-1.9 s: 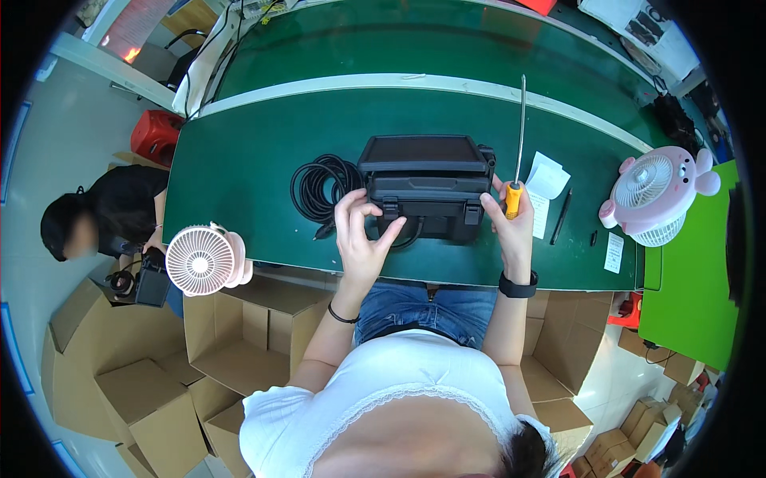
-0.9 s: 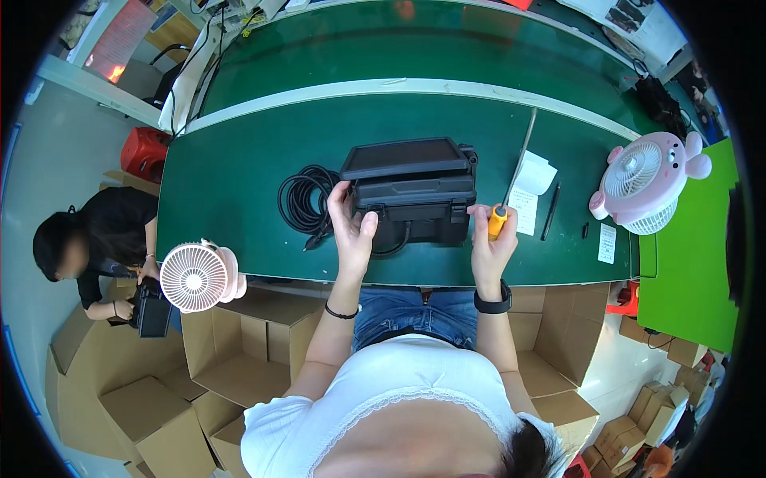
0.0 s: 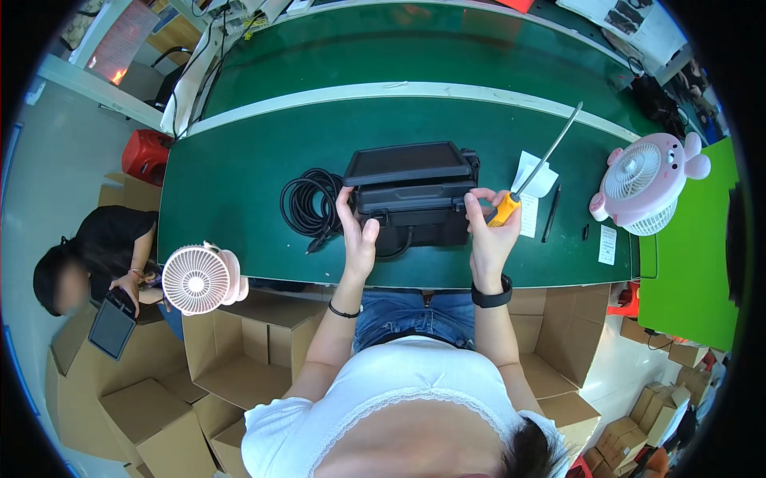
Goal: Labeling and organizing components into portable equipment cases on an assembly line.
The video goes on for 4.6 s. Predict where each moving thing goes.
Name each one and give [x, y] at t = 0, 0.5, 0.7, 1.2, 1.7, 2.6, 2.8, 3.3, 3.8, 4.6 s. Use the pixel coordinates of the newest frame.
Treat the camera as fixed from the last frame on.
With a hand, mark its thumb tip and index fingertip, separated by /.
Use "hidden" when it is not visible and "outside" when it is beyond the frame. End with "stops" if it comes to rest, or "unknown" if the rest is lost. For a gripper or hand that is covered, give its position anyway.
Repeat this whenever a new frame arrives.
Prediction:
black equipment case with solar panel: [412, 195] [412, 193] [409, 193] [409, 185] [417, 180] [390, 158] [388, 158] [388, 158] [389, 158] hidden
yellow-handled screwdriver: [517, 195] [499, 197] [491, 194] [485, 183] [485, 179] [464, 226] [460, 229] [456, 235] [459, 234] [443, 244]
left hand: [376, 218]/[346, 181] [376, 217]/[347, 177] [381, 222]/[349, 179] [386, 209]/[341, 173] [430, 204]/[451, 166] [367, 174]/[316, 144] stops
right hand: [467, 198]/[493, 201] [461, 212]/[484, 185] [457, 213]/[478, 189] [455, 199]/[476, 189] [452, 196]/[473, 184] [469, 238]/[478, 224] [464, 241]/[474, 226] [459, 245]/[467, 232] [462, 245]/[466, 230] [445, 256]/[450, 237]

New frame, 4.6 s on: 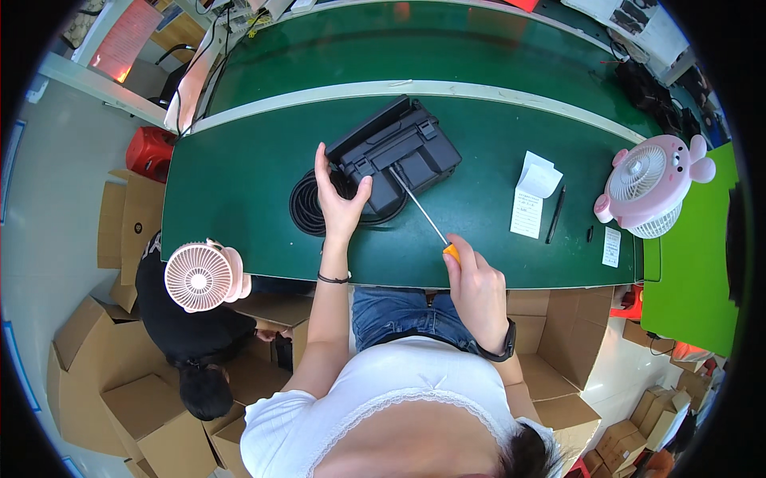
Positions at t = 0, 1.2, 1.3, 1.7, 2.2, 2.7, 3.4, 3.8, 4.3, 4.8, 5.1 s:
black equipment case with solar panel: hidden [395, 155] [397, 156] [418, 193] [435, 208] [422, 224] [277, 141] [154, 234] stops
coiled black cable: [308, 204] [308, 204] [308, 204] [308, 204] [308, 204] [308, 204] [246, 203] [206, 207] [162, 225] hidden hidden
yellow-handled screwdriver: [446, 244] [443, 247] [451, 248] [536, 209] [522, 185] [516, 190] [475, 200] [475, 202] [469, 204] stops
right hand: [449, 256]/[454, 237] [443, 265]/[447, 244] [451, 269]/[452, 248] [516, 219]/[521, 208] [499, 190]/[507, 185] [489, 199]/[502, 190] [460, 211]/[465, 200] stops

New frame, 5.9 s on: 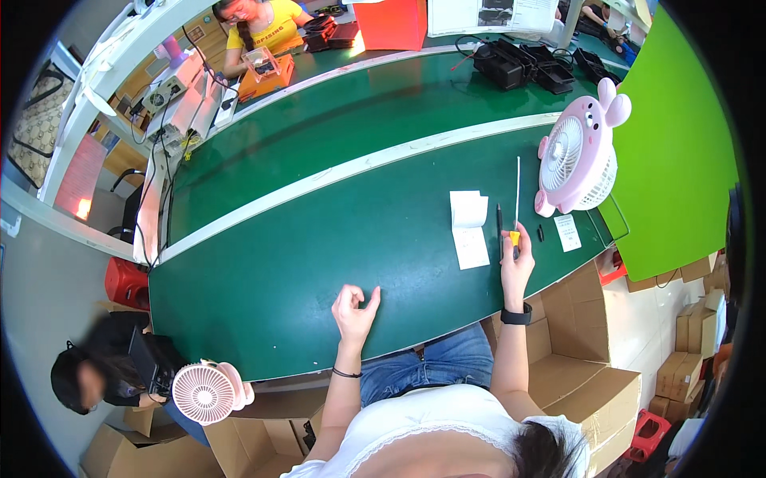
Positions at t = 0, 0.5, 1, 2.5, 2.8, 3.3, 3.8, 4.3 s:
left hand: [376, 288]/[362, 297] [368, 284]/[360, 289] [366, 283]/[361, 281] [352, 283]/[353, 275] [344, 284]/[348, 272] [346, 284]/[352, 271] [347, 285]/[353, 275] [356, 283]/[357, 275]
right hand: [509, 238]/[518, 222] [505, 241]/[519, 221] [516, 242]/[518, 234] [526, 244]/[525, 244] [526, 245]/[527, 242] stops

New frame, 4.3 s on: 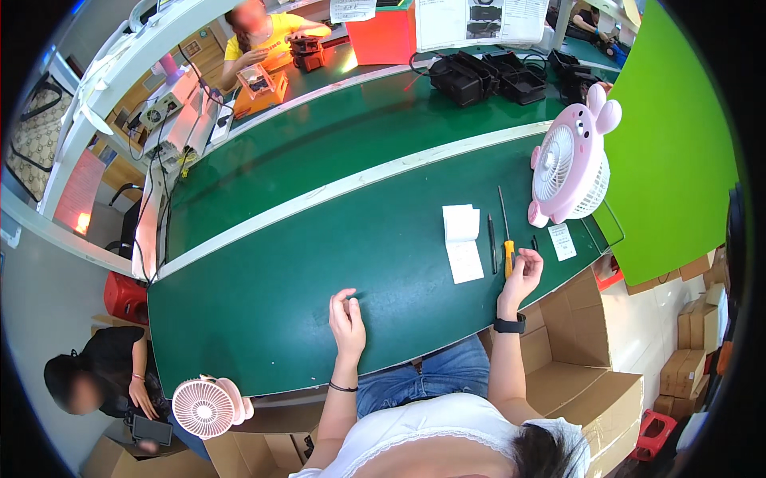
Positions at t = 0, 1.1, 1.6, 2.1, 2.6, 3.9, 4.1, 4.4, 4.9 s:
black equipment case with solar panel: [308, 53] [308, 53] [308, 53] [308, 53] [273, 124] [348, 296] [359, 288] [367, 276] [364, 280]
coiled black cable: hidden hidden hidden hidden hidden [356, 304] [362, 320] [278, 326] [258, 326]
red wire with white connector: hidden [317, 110] [317, 110] [317, 110] [303, 112] [293, 355] [293, 355] [293, 355] [329, 343]
left hand: [352, 299]/[353, 291] [359, 299]/[365, 295] [365, 300]/[369, 295] [377, 307]/[381, 302] [379, 304]/[380, 295] [398, 332]/[387, 309] [388, 347]/[364, 331] [245, 341]/[246, 326] [345, 358]/[332, 345]
right hand: [521, 256]/[524, 250] [521, 255]/[522, 252] [430, 201]/[428, 194] [369, 148]/[378, 126] [340, 157]/[350, 148] [433, 255]/[420, 236] [422, 258]/[423, 235] [417, 246]/[421, 230] [414, 244]/[412, 240]

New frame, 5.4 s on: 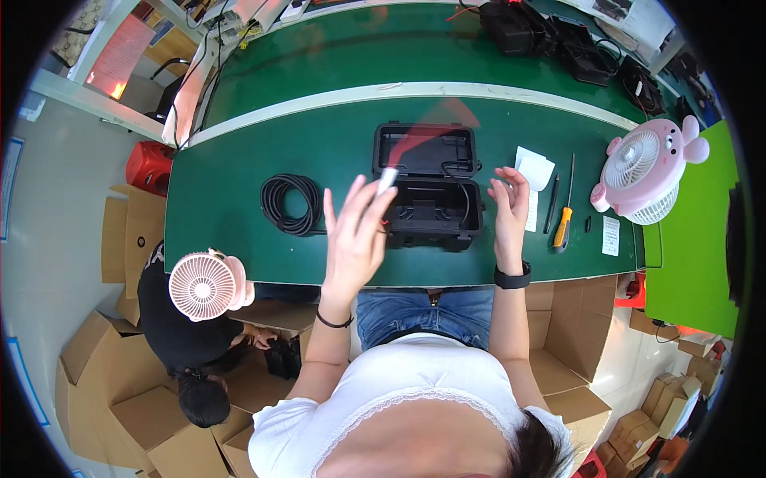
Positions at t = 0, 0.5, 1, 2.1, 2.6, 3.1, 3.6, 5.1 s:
black equipment case with solar panel: [429, 185] [429, 185] [407, 203] [419, 200] [413, 199] [399, 197] [402, 206] [398, 197]
red wire with white connector: [393, 165] [411, 215] [393, 248] hidden hidden hidden hidden hidden
left hand: [373, 221]/[390, 193] [393, 216]/[398, 196] [370, 227]/[366, 205] [437, 270]/[465, 227] [447, 253]/[422, 219] [414, 240]/[393, 202] [384, 234]/[345, 228] [365, 207]/[341, 178]
right hand: [495, 181]/[501, 169] [462, 140]/[476, 119] [461, 166]/[459, 138] [470, 177]/[467, 166] [470, 193]/[466, 174] [423, 226]/[441, 176] [427, 216]/[448, 203] [445, 204]/[447, 184]

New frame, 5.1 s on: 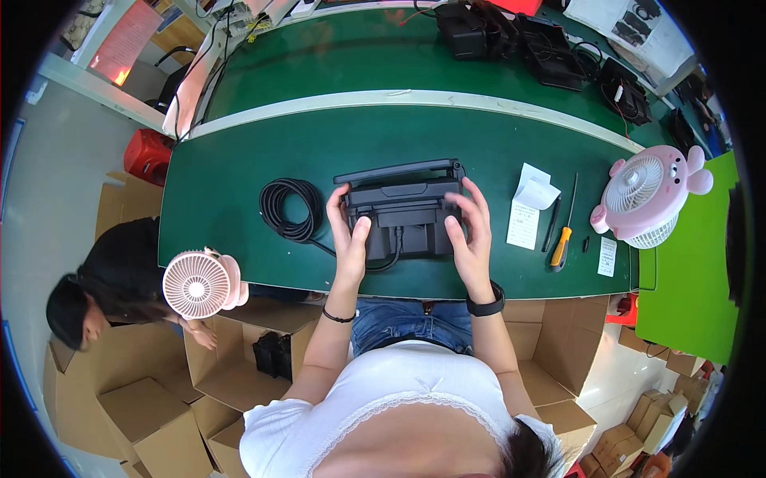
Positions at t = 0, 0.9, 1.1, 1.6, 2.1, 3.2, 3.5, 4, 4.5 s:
yellow-handled screwdriver: [567, 227] [567, 227] [567, 227] [567, 227] [567, 227] [443, 224] [430, 221] [422, 223] [415, 230]
black equipment case with solar panel: [402, 209] [405, 211] [405, 208] [404, 220] [402, 225] [358, 160] stops
left hand: [367, 217]/[344, 184] [382, 227]/[339, 192] [411, 237]/[413, 209] [418, 258]/[433, 240] [407, 267]/[419, 249] [338, 170]/[315, 157] stops
right hand: [448, 219]/[452, 199] [442, 217]/[466, 173] [442, 220]/[467, 174] [473, 213]/[481, 197] [469, 217]/[481, 204] [456, 233]/[456, 221] [441, 231]/[440, 219] [432, 234]/[432, 220] [427, 241]/[427, 226]

